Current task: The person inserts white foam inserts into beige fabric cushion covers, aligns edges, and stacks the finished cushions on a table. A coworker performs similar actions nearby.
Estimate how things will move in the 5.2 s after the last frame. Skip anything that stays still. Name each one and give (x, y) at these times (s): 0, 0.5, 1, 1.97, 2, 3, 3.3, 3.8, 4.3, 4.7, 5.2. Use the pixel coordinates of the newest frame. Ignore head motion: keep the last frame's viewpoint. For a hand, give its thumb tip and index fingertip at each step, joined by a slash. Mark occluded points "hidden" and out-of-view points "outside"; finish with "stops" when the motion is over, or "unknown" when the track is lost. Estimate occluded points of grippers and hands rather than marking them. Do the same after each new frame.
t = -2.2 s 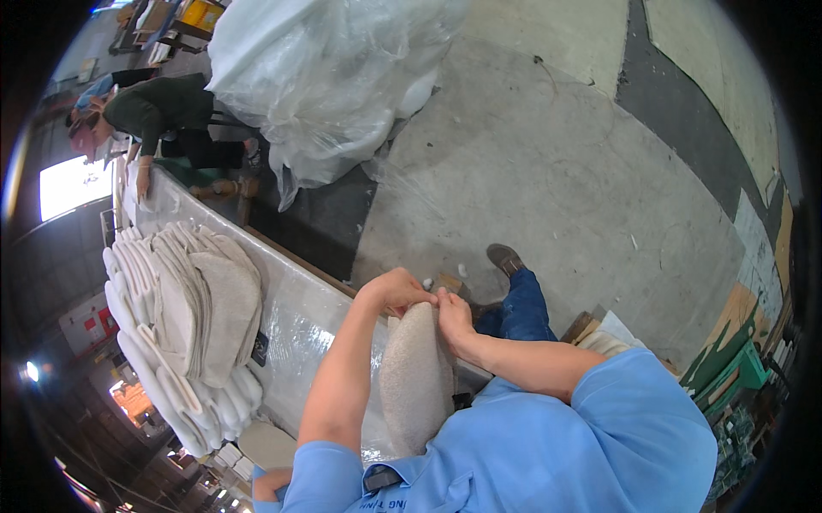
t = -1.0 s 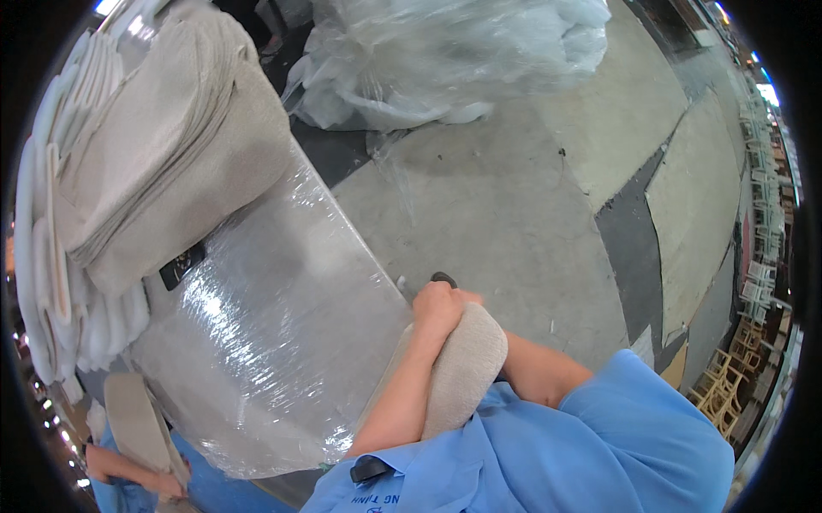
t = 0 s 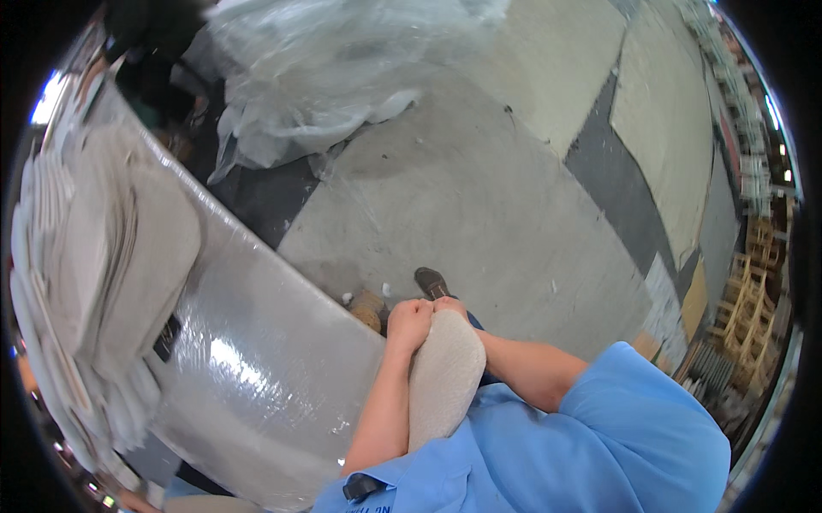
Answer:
beige fabric cushion cover with white foam insert: (444, 377) (432, 388) (420, 384) (425, 395) (427, 393) (434, 388) (433, 393) (440, 395) (412, 405) (353, 403) (241, 430)
left hand: (430, 300)/(424, 315) (422, 307)/(421, 324) (416, 309)/(420, 322) (420, 313)/(421, 329) (421, 313)/(422, 329) (386, 381)/(367, 383) (390, 383)/(380, 389) (364, 393)/(371, 401) (364, 471)/(377, 458) (278, 493)/(264, 471) (289, 427)/(284, 387)
right hand: (422, 294)/(422, 307) (454, 299)/(430, 316) (463, 288)/(440, 300) (419, 317)/(419, 322) (419, 317)/(420, 322) (415, 328)/(426, 319) (398, 330)/(399, 317) (378, 324)/(383, 315) (413, 331)/(422, 301) (389, 320)/(400, 321) (348, 421)/(334, 390)

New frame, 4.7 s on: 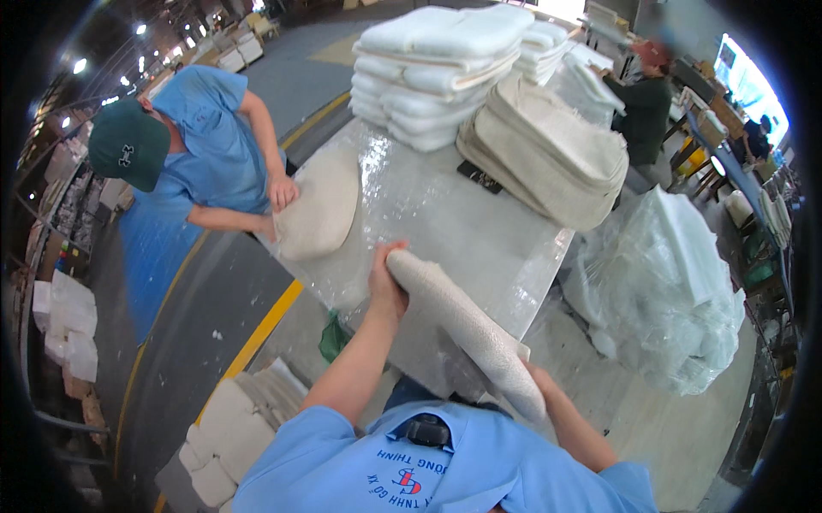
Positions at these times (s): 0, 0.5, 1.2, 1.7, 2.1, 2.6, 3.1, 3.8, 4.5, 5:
beige fabric cushion cover with white foam insert: (467, 330) (473, 238) (484, 355) (476, 360) (476, 380) (482, 385) (485, 384) (470, 381) (478, 394) (470, 380)
left hand: (377, 245)/(402, 240) (489, 280)/(497, 279) (470, 355)/(472, 347) (481, 342)/(472, 330) (490, 343)/(486, 332) (510, 347)/(492, 342) (511, 347)/(495, 342) (526, 346)/(514, 342) (541, 362)/(531, 357) (494, 352)/(489, 339)
right hand: (518, 355)/(505, 365) (494, 325)/(491, 316) (503, 367)/(497, 360) (505, 377)/(504, 374) (512, 390)/(506, 377) (520, 378)/(512, 365) (522, 382)/(512, 368) (501, 377)/(496, 365) (496, 383)/(489, 372) (522, 389)/(516, 380)

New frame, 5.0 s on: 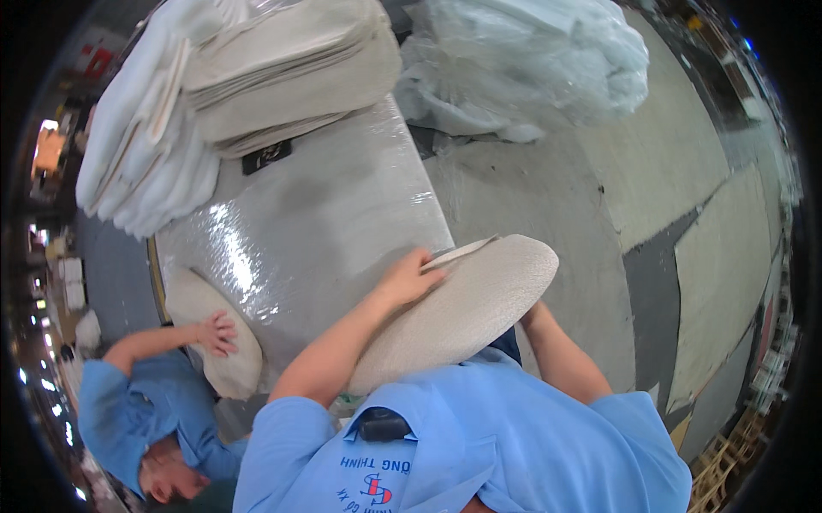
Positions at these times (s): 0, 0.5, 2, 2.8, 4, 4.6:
beige fabric cushion cover with white foam insert: (456, 308) (447, 313) (430, 326) (453, 309) (385, 218) (416, 316)
left hand: (445, 271)/(431, 261) (393, 287)/(388, 286) (388, 355)/(388, 336) (412, 331)/(392, 313) (445, 338)/(324, 290) (459, 391)/(362, 291)
right hand: (505, 262)/(492, 259) (459, 261)/(454, 239) (442, 325)/(422, 311) (475, 269)/(483, 220) (428, 215)/(426, 193) (502, 278)/(417, 129)

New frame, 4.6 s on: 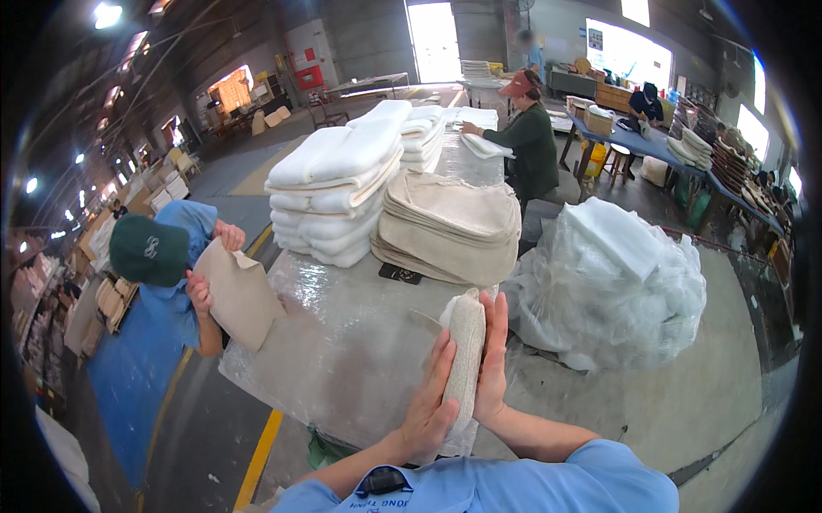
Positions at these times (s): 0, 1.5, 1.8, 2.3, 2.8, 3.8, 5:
beige fabric cushion cover with white foam insert: (462, 359) (427, 392) (436, 393) (432, 385) (424, 373) (416, 352) (417, 352)
left hand: (460, 403)/(447, 341) (395, 344)/(403, 334) (401, 331)/(402, 326) (392, 320)/(399, 326) (396, 312)/(393, 311) (389, 323)/(396, 319) (410, 333)/(429, 332)
right hand: (504, 349)/(500, 296) (418, 338)/(427, 323) (393, 312)/(396, 315) (413, 310)/(409, 313) (405, 310)/(396, 306) (405, 307)/(399, 292) (396, 303)/(396, 309)

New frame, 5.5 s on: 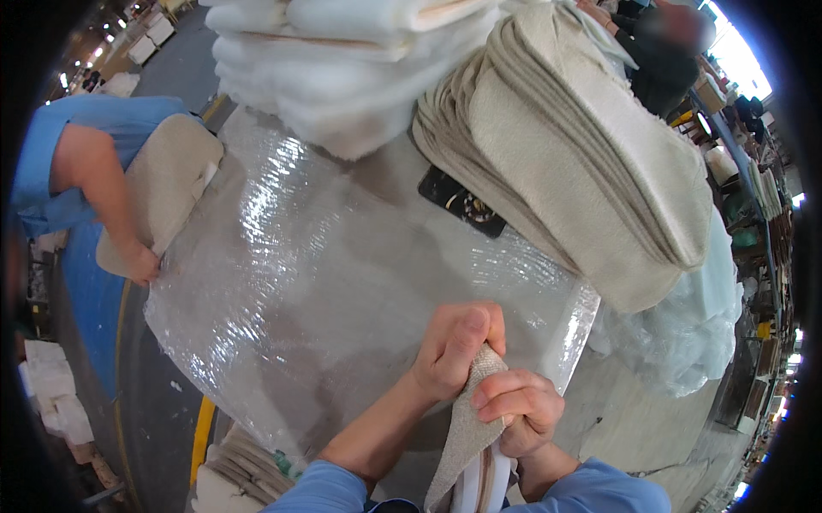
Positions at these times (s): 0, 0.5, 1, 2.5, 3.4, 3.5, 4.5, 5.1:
beige fabric cushion cover with white foam insert: (475, 436) (507, 438) (523, 425) (519, 449) (463, 461) (467, 454) (504, 479) (513, 457)
left hand: (478, 317)/(497, 352) (486, 352)/(510, 359) (496, 294)/(523, 331) (535, 345)/(551, 323) (442, 330)/(445, 325) (425, 336)/(430, 334) (343, 484)/(341, 463) outside/(406, 480)
right hand: (493, 414)/(480, 411) (552, 454)/(540, 445) (553, 453)/(546, 455) (528, 406)/(522, 403) (570, 474)/(554, 459) (569, 483)/(551, 469) (618, 451)/(603, 449) (642, 372)/(616, 371)

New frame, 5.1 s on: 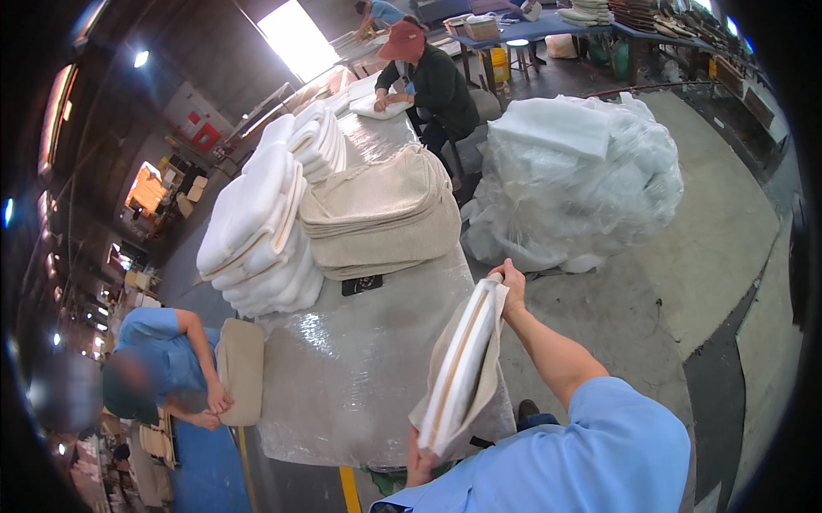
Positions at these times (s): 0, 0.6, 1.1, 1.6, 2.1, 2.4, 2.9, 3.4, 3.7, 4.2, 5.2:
beige fabric cushion cover with white foam insert: (460, 366) (477, 370) (492, 374) (491, 369) (494, 365) (493, 362) (497, 349) (494, 351) (494, 347) (486, 342) (472, 355)
left hand: (429, 448)/(426, 427) (444, 316)/(443, 293) (503, 282)/(503, 275) (489, 275)/(490, 282) (478, 286)/(480, 294) (479, 287)/(479, 294) (486, 284)/(492, 273) (493, 276)/(494, 269) (496, 286)/(494, 280) (478, 289)/(477, 281) (421, 372)/(425, 378)
right hand: (505, 256)/(487, 274) (504, 279)/(497, 284) (508, 289)/(508, 293) (490, 299)/(503, 311) (489, 304)/(497, 316) (491, 270)/(480, 274) (505, 273)/(499, 264) (503, 275)/(502, 275) (504, 283)/(504, 286) (507, 251)/(495, 255) (484, 258)/(481, 261)

